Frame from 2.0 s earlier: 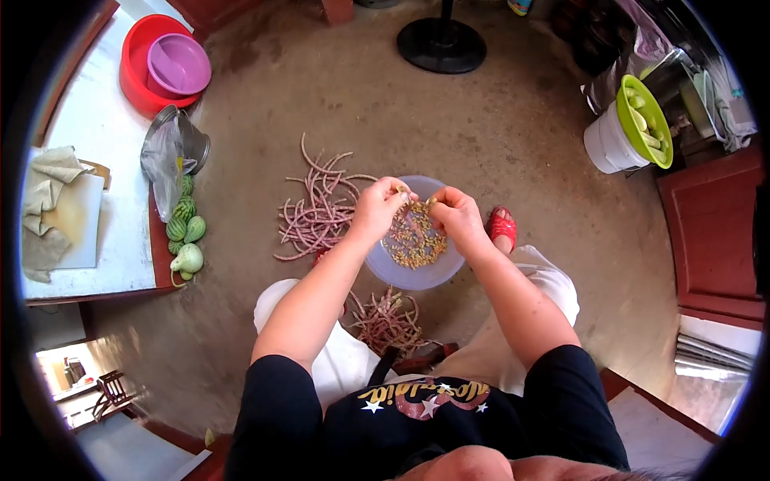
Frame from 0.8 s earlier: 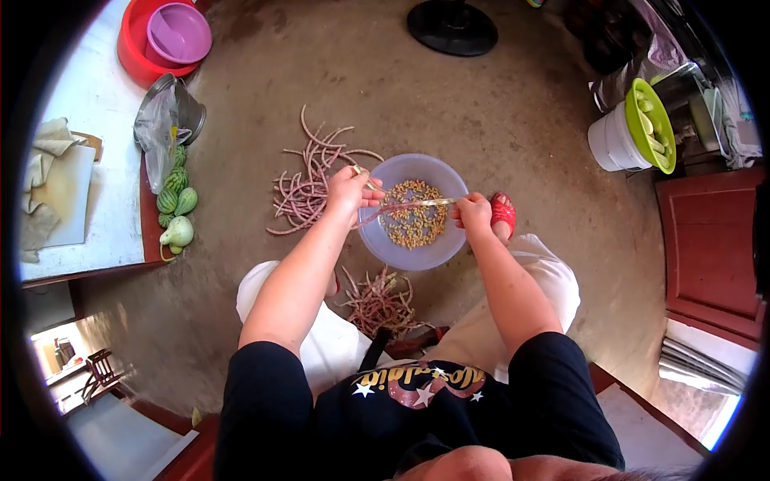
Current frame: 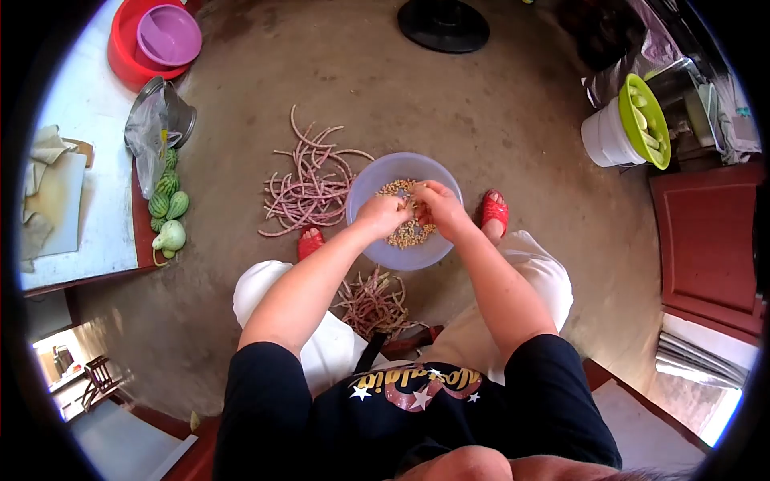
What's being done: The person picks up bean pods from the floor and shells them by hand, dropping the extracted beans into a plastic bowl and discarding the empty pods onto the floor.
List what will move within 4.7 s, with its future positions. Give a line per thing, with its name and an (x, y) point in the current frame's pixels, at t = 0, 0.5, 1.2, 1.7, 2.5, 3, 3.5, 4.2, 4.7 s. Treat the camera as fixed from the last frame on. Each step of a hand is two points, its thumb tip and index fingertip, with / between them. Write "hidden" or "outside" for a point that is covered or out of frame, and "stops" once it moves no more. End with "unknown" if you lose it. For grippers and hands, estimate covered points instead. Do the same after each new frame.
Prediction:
long purple bean pod: (410, 206) (395, 214) (386, 212) (399, 196) (402, 194) (399, 198) (396, 198) (393, 215) (400, 217)
left hand: (409, 215)/(402, 218) (398, 217)/(387, 228) (390, 177)/(391, 188) (396, 198)/(395, 196) (397, 198)/(396, 193) (397, 189)/(400, 185) (396, 187)/(397, 190) (389, 193)/(390, 198) (396, 213)/(391, 214)
right hand: (417, 191)/(416, 193) (402, 211)/(402, 208) (389, 219)/(383, 216) (395, 204)/(396, 206) (409, 188)/(408, 194) (410, 185)/(405, 195) (413, 194)/(404, 201) (416, 203)/(413, 200) (422, 200)/(416, 200)

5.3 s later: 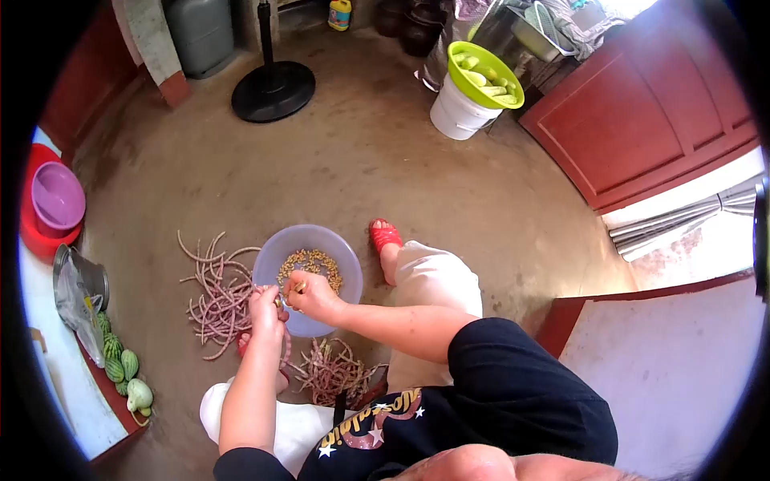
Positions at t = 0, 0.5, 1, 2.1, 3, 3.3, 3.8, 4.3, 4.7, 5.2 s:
long purple bean pod: (282, 301) (289, 281) (285, 287) (280, 292) (282, 293) (283, 292) (286, 301) (294, 320) stops
left hand: (275, 286)/(270, 289) (284, 280)/(285, 285) (282, 278)/(280, 282) (273, 282)/(286, 281) (281, 292)/(281, 295) (282, 290)/(284, 294) (280, 295)/(287, 297) (291, 306)/(298, 316) (292, 307)/(299, 318) (293, 312)/(293, 314)
right hand: (290, 297)/(289, 293) (299, 269)/(301, 270) (297, 280)/(300, 280) (281, 290)/(284, 290) (282, 286)/(287, 289) (286, 286)/(289, 285) (292, 294)/(294, 293) (299, 311)/(301, 312) (302, 312)/(303, 312) (297, 307)/(297, 304)

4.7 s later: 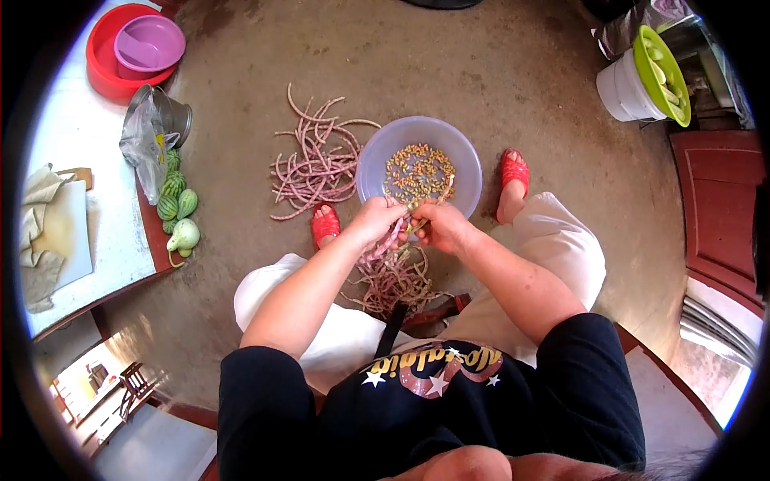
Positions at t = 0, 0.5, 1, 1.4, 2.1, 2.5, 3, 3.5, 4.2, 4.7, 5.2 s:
long purple bean pod: (404, 220) (404, 215) (406, 211) (408, 206) (393, 198) (392, 202) (399, 205) (397, 211) (380, 217) (391, 211) (407, 215)
left hand: (406, 204)/(407, 218) (402, 209)/(400, 211) (401, 201)/(400, 206) (405, 194)/(408, 195) (377, 175)/(383, 180) (382, 176)/(387, 175) (392, 189)/(393, 190) (386, 193)/(388, 192) (383, 215)/(384, 211) (388, 203)/(394, 208) (409, 203)/(414, 213)
right hand: (414, 213)/(415, 215) (411, 206)/(412, 202) (409, 198)/(408, 198) (412, 191)/(413, 192) (414, 192)/(418, 190) (401, 200)/(400, 198) (403, 189)/(405, 194) (418, 179)/(425, 182) (392, 196)/(391, 199) (403, 203)/(402, 200) (421, 204)/(422, 208)

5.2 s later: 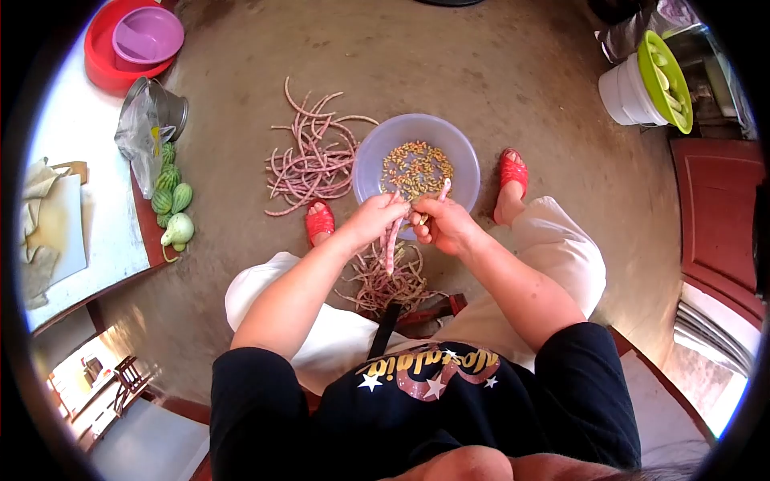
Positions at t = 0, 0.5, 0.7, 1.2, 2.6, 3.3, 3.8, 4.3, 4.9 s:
left hand: (406, 204)/(410, 214) (399, 217)/(394, 218) (394, 219)/(390, 215) (401, 204)/(398, 203) (404, 189)/(404, 196) (404, 201)/(405, 199) (406, 214)/(406, 211) (405, 212)/(407, 205) (401, 210)/(400, 211)
right hand: (417, 205)/(419, 209) (411, 201)/(410, 204) (403, 212)/(404, 216) (410, 200)/(410, 202) (402, 208)/(411, 216) (410, 197)/(411, 200) (410, 206)/(411, 210) (412, 200)/(414, 201) (408, 203)/(411, 203)

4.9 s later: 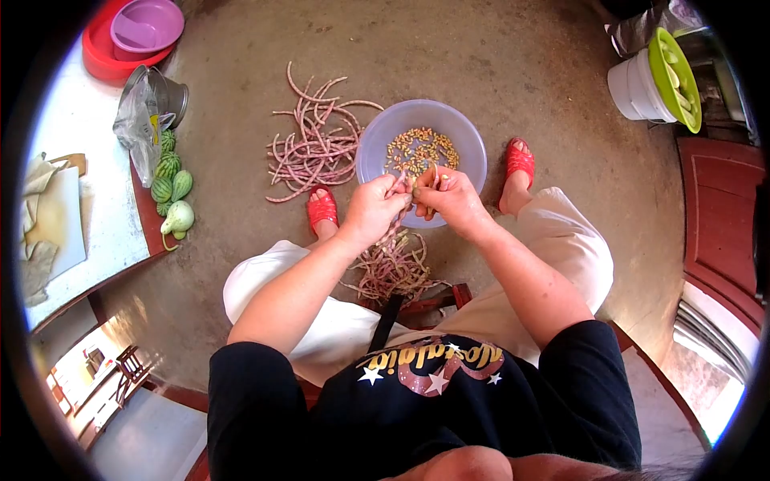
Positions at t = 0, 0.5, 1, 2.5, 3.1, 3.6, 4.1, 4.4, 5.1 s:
left hand: (408, 198)/(406, 199) (407, 195)/(411, 205) (410, 191)/(411, 200) (406, 194)/(409, 192) (402, 190)/(404, 185) (403, 199)/(401, 188) (408, 191)/(402, 187) (382, 163)/(389, 167) (407, 201)/(406, 188)
right hand: (415, 191)/(418, 191) (422, 198)/(423, 198) (422, 185)/(423, 191) (427, 179)/(427, 178) (419, 189)/(416, 184) (418, 194)/(418, 199) (424, 185)/(424, 185) (414, 194)/(414, 194) (411, 192)/(415, 192)

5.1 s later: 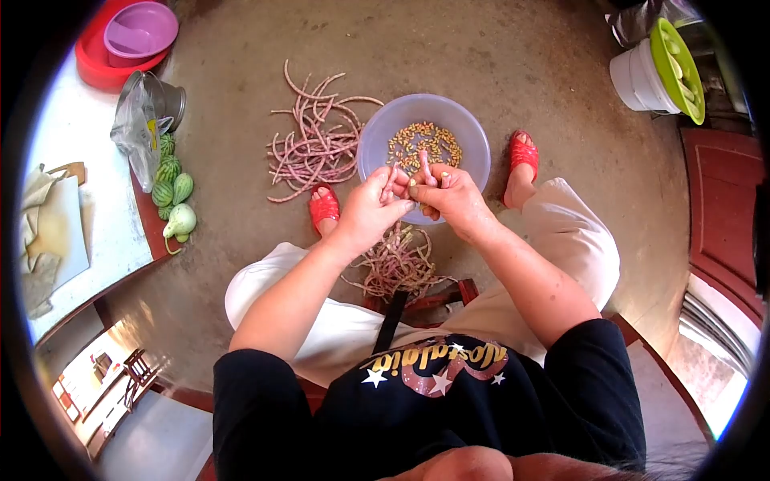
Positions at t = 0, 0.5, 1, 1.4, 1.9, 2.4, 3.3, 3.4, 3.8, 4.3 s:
long purple bean pod: (410, 185) (410, 184) (411, 187) (413, 183) (420, 184) (419, 185) (423, 188) (423, 187) (421, 194) (423, 195)
left hand: (410, 200)/(408, 186) (410, 202)/(410, 178) (411, 196)/(410, 184) (413, 195)/(410, 180) (403, 199)/(405, 193) (407, 190)/(409, 189) (412, 183)/(414, 189) (412, 179)/(414, 186) (401, 168)/(406, 175) (388, 160)/(388, 168)

